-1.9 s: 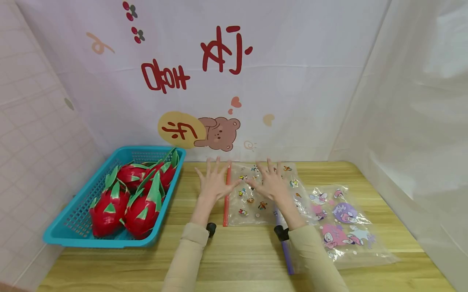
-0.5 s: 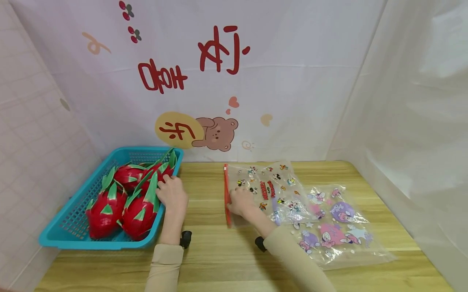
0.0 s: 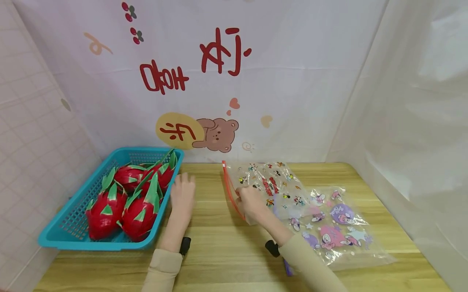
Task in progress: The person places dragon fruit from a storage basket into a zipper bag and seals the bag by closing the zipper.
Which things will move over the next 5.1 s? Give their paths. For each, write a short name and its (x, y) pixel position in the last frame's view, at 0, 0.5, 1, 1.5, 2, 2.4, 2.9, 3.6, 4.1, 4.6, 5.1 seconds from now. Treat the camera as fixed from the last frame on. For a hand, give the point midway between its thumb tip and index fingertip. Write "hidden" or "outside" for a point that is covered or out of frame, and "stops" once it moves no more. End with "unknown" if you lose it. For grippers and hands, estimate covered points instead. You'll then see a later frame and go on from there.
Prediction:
clear bag with red zipper: (266, 191) (264, 187) (257, 189) (254, 187) (249, 187) (250, 186) (251, 183) (247, 189) stops
left hand: (192, 184) (231, 193) (231, 201) (235, 210) (235, 205) (237, 211) (234, 212) (219, 215) (159, 191) (148, 212) (149, 211)
right hand: (241, 200) (247, 193) (258, 185) (264, 173) (263, 177) (266, 172) (262, 167) (257, 172) stops

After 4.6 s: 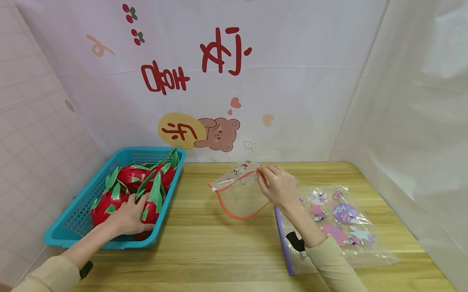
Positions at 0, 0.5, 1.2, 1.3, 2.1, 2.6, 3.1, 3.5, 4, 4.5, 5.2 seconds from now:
red dragon fruit: (144, 216) (144, 215) (145, 207) (146, 206) (157, 192) (183, 198) (206, 206) (217, 214) (227, 209) (236, 208) (234, 203)
left hand: (150, 211) (151, 210) (151, 205) (151, 204) (163, 196) (189, 203) (210, 213) (222, 220) (232, 215) (241, 215) (240, 203)
right hand: (260, 172) (259, 172) (261, 173) (262, 173) (262, 170) (262, 169) (260, 168) (259, 169) (254, 174) (249, 176) (247, 186)

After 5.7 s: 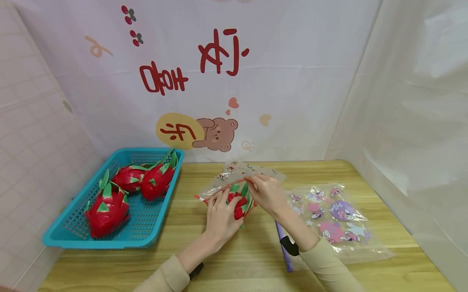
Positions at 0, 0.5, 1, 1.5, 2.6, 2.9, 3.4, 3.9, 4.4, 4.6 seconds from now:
red dragon fruit: (235, 204) (237, 206) (235, 206) (235, 205) (235, 197) (234, 193) (234, 187) (234, 184) stops
left hand: (242, 209) (244, 216) (240, 220) (236, 212) (244, 208) (246, 200) (248, 194) stops
right hand: (246, 182) (248, 181) (250, 183) (250, 188) (256, 182) stops

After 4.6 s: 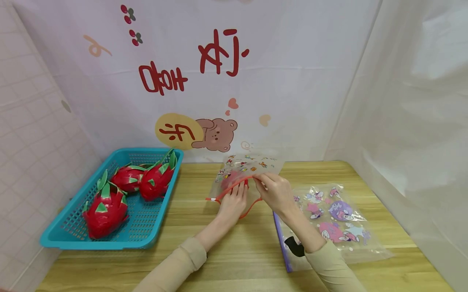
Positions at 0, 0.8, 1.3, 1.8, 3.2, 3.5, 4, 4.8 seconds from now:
left hand: (247, 192) (246, 186) (243, 188) (243, 186) (240, 197) (227, 196) (160, 178) (161, 179)
right hand: (255, 180) (255, 178) (257, 178) (256, 178) (263, 184) stops

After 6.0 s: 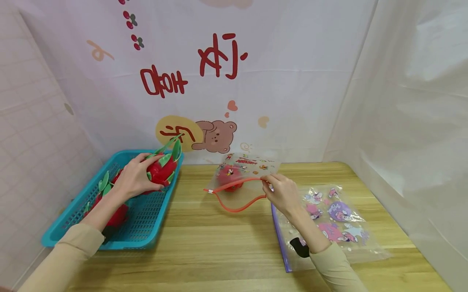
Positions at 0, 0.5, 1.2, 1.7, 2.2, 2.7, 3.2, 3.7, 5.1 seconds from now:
red dragon fruit: (161, 170) (165, 173) (192, 195) (213, 216) (225, 216) (232, 209) (238, 202) (242, 201) (247, 196)
left hand: (161, 171) (167, 175) (195, 199) (218, 223) (230, 224) (237, 215) (244, 208) (248, 210) (256, 203)

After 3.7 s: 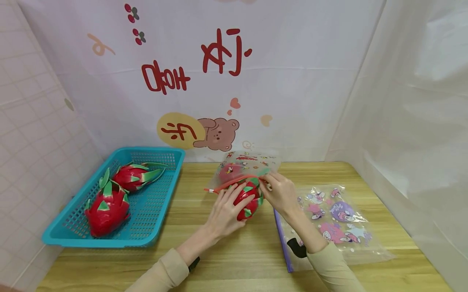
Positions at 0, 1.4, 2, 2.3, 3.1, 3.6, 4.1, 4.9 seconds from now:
red dragon fruit: (245, 200) (250, 196) (253, 200) (254, 200) (254, 197) (255, 192) (256, 190) (256, 187)
left hand: (251, 210) (258, 203) (255, 207) (257, 206) (257, 204) (260, 200) (262, 199) (264, 197)
right hand: (261, 180) (265, 180) (271, 185) (272, 189) (271, 190) (270, 187) stops

